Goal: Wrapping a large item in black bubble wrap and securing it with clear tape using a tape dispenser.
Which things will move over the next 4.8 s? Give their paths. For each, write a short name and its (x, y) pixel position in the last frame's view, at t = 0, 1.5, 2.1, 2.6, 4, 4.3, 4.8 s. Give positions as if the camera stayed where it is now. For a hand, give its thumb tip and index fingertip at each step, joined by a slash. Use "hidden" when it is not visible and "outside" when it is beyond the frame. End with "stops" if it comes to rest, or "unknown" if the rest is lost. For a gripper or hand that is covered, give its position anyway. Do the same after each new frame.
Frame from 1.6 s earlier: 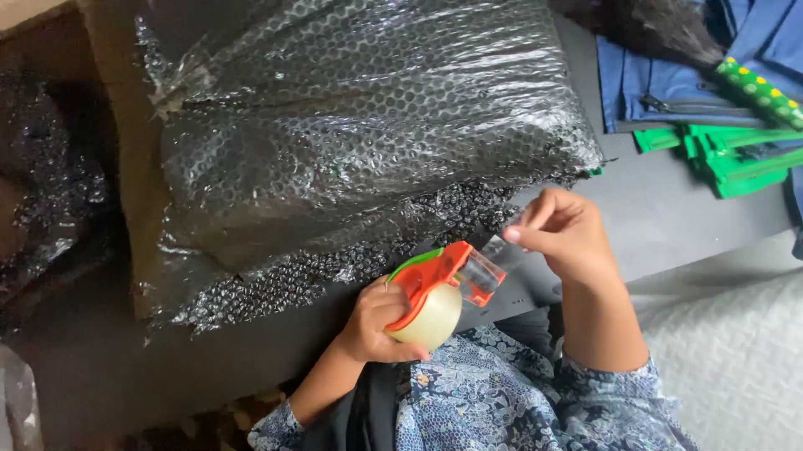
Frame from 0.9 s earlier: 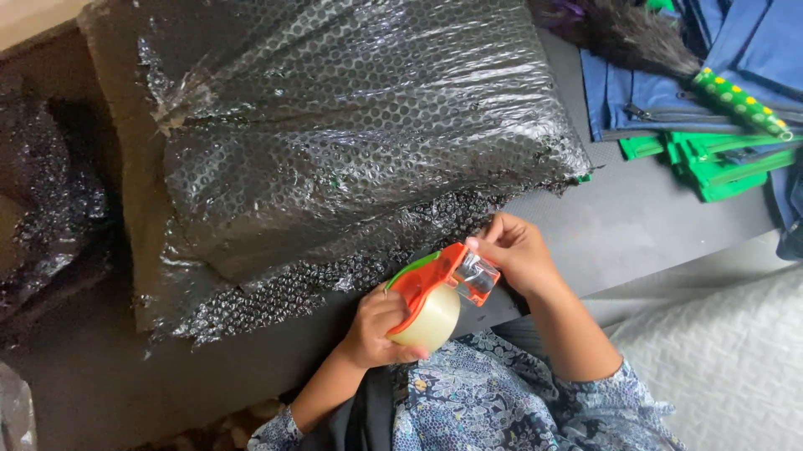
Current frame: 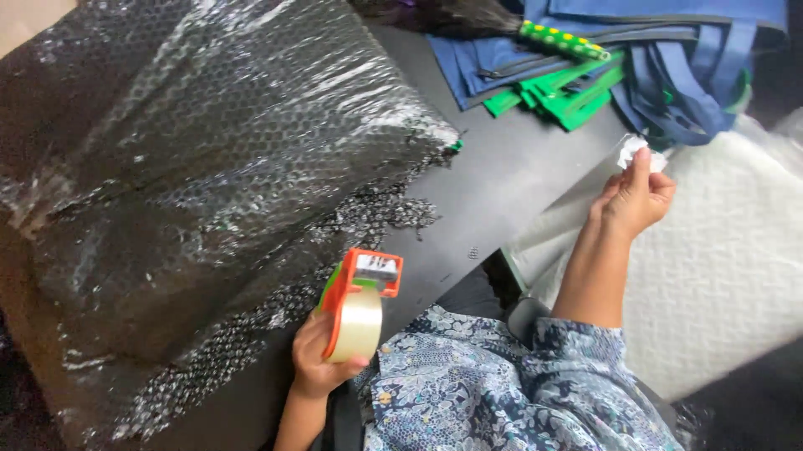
clear tape strip: (640, 154) (610, 150) stops
clear tape strip: hidden hidden hidden hidden (374, 260) (383, 244) (387, 255)
left hand: (365, 364)/(354, 333) (369, 367)/(352, 343) (379, 364)/(362, 329) (376, 359)/(358, 337) (361, 376)/(341, 352) (360, 362)/(352, 346) (360, 364)/(345, 356)
right hand: (647, 151)/(650, 180) (531, 166)/(550, 158) (365, 278)/(375, 247) (375, 277)/(378, 283) (414, 231)/(438, 227) (390, 212)/(408, 207) (380, 248)/(405, 237)

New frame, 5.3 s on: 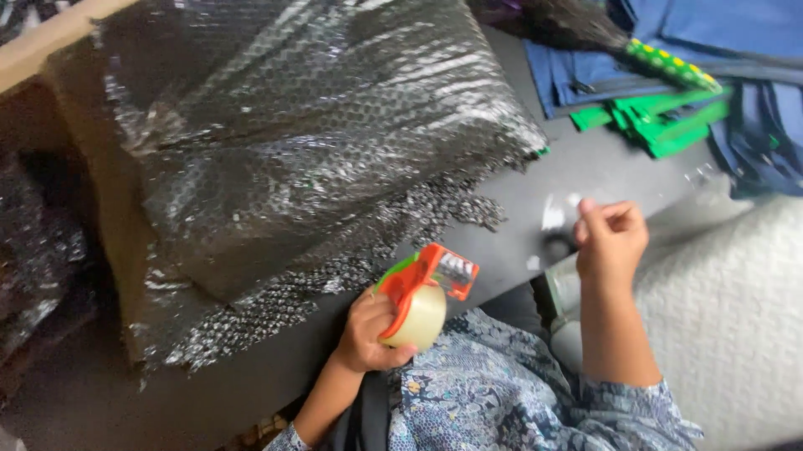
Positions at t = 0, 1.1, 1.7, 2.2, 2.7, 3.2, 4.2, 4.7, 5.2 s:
clear tape strip: (562, 213) (669, 198) stops
clear tape strip: hidden hidden hidden hidden hidden (443, 318) (450, 256) (600, 211) (639, 215)
left hand: (414, 345)/(403, 335) (417, 348)/(402, 338) (412, 350)/(415, 318) (420, 353)/(419, 311) (425, 354)/(415, 329) (434, 368)/(420, 327) (424, 362)/(412, 339) (418, 367)/(415, 337) (421, 373)/(416, 341)
right hand: (587, 202)/(605, 221) (665, 194)/(672, 220) (690, 202)/(705, 205) (424, 278)/(429, 251) (440, 289)/(441, 284) (453, 317)/(476, 315) (439, 242)/(464, 239) (623, 206)/(634, 227) (645, 214)/(646, 238)

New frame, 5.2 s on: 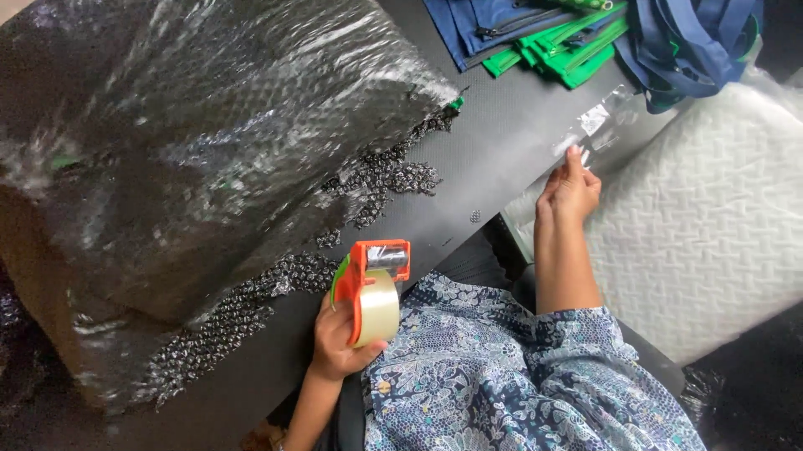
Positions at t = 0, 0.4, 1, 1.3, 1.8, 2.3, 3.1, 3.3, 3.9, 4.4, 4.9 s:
orange and green tape dispenser: (371, 292) (371, 292) (372, 287) (377, 275) (360, 279) (348, 291) stops
black bubble wrap around package: (232, 138) (232, 138) (232, 138) (232, 138) (232, 138) (234, 106) (216, 106) (228, 106) (220, 109) (220, 108) (226, 100)
left hand: (384, 346)/(377, 317) (383, 346)/(375, 319) (383, 346)/(371, 319) (385, 335)/(367, 313) (375, 350)/(354, 309) (38, 244)/outside (80, 234)/(72, 197) (112, 226)/(85, 197) (86, 226)/(10, 184) (78, 222)/(84, 203) (83, 221)/(87, 208)
right hand: (576, 148)/(582, 171) (564, 146)/(568, 169) (508, 166)/(530, 155) (413, 234)/(380, 182) (379, 181)/(368, 145) (91, 178)/(71, 157) (65, 187)/(63, 189) (69, 193)/(65, 187) (79, 209)/(71, 199) (92, 256)/(63, 198) (105, 250)/(82, 193)

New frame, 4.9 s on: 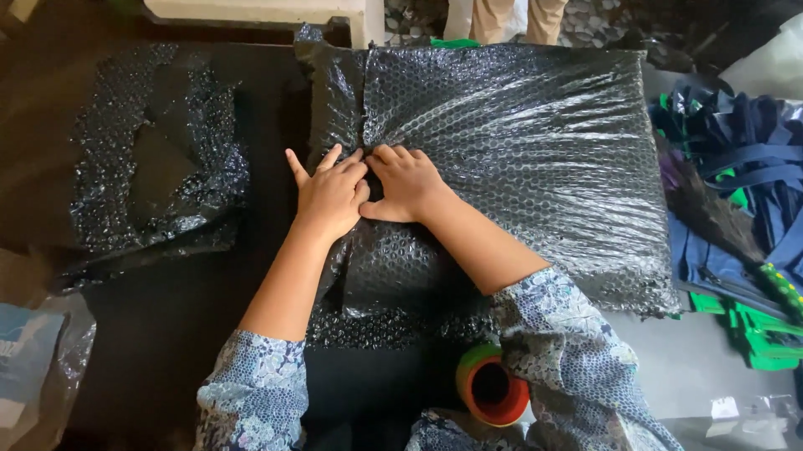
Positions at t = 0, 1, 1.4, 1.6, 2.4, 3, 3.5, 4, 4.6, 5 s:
orange and green tape dispenser: (494, 387) (494, 387) (494, 387) (494, 387) (494, 387) (507, 382) (517, 382) (520, 379) (513, 367) (520, 421)
black bubble wrap around package: (504, 179) (507, 180) (504, 203) stops
left hand: (364, 183)/(365, 173) (356, 187)/(364, 182) (360, 181)/(365, 162) (344, 161)/(354, 135) (396, 189)/(389, 144) (493, 430)/(518, 351) (514, 442)/(506, 343) (522, 440)/(509, 344) (513, 425)/(489, 408) outside/(482, 450)
right hand: (361, 212)/(370, 161) (355, 229)/(367, 174) (396, 232)/(401, 156) (488, 310)/(468, 244) (608, 428)/(597, 373) (619, 418)/(621, 375) (587, 388)/(607, 354) (572, 376)/(586, 375) (578, 407)/(601, 408) outside

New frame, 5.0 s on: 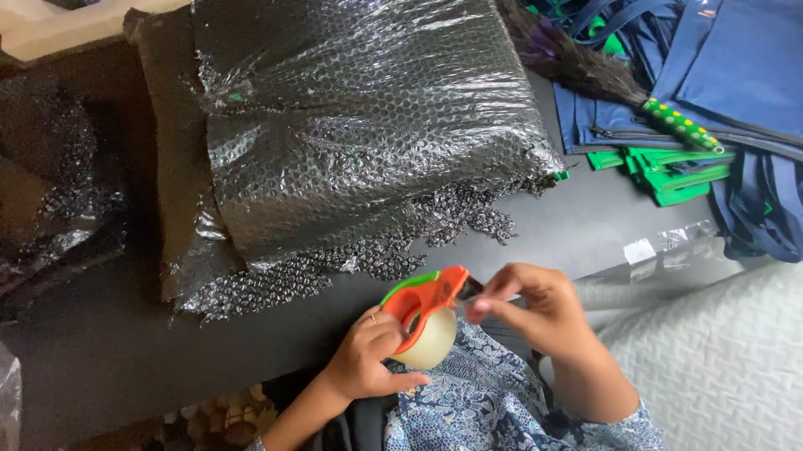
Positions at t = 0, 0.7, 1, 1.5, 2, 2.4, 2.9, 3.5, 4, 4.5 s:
orange and green tape dispenser: (424, 318) (413, 335) (408, 335) (440, 344) (365, 247) (393, 259) (397, 262) (383, 272) (388, 275) (394, 311)
clear tape strip: (465, 312) (483, 279) (463, 291) (517, 306) (623, 276) (605, 271) (600, 262) stops
left hand: (427, 380)/(387, 353) (394, 382)/(395, 346) (400, 390)/(374, 368) (430, 398)/(390, 380) (377, 310)/(358, 271) (403, 306)/(379, 296) (404, 307)/(379, 297) (395, 321)/(375, 294) (408, 322)/(386, 306) (408, 376)/(380, 341)
right hand: (483, 306)/(497, 312) (489, 259)/(512, 263) (450, 279)/(466, 279) (506, 296)/(527, 313) (622, 281)/(628, 302) (616, 275)/(623, 301) (620, 277)/(610, 294) (456, 267)/(481, 232) (421, 256)/(420, 264) (431, 312)/(447, 312)

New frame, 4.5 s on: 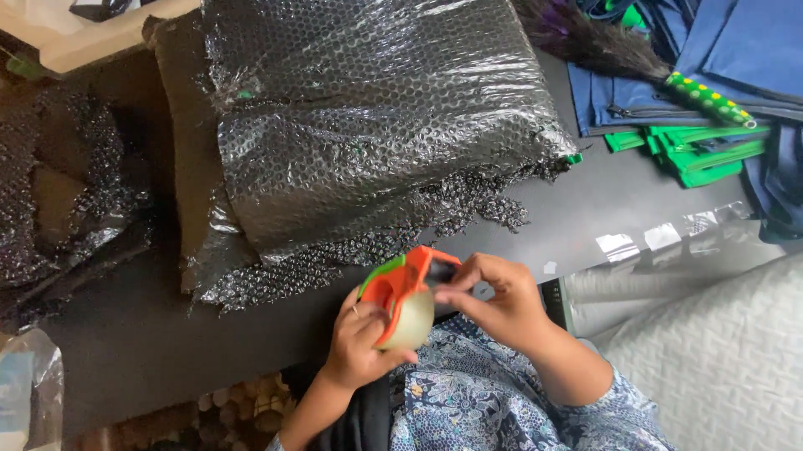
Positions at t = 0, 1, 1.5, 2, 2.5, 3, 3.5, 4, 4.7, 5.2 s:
orange and green tape dispenser: (404, 299) (414, 312) (419, 329) (446, 342) (447, 339) (450, 319) (434, 286) (429, 287) (429, 288) (417, 315)
clear tape strip: hidden (477, 282) (460, 274) (502, 305) (598, 287) (587, 263) (579, 258) (570, 252) stops
left hand: (417, 362)/(390, 329) (406, 354)/(381, 351) (408, 379)/(378, 372) (439, 395)/(416, 380) (435, 394)/(410, 375) (446, 368)/(419, 358) (431, 342)/(427, 307) (428, 342)/(422, 302) (437, 343)/(421, 318) (426, 376)/(394, 349)
right hand: (439, 299)/(454, 298) (497, 277)/(524, 279) (448, 270)/(470, 269) (495, 289)/(517, 302) (611, 290)/(622, 284) (582, 264)/(580, 254) (559, 266)/(581, 229) (457, 269)/(466, 234) (471, 288)/(464, 269) (487, 316)/(514, 320)

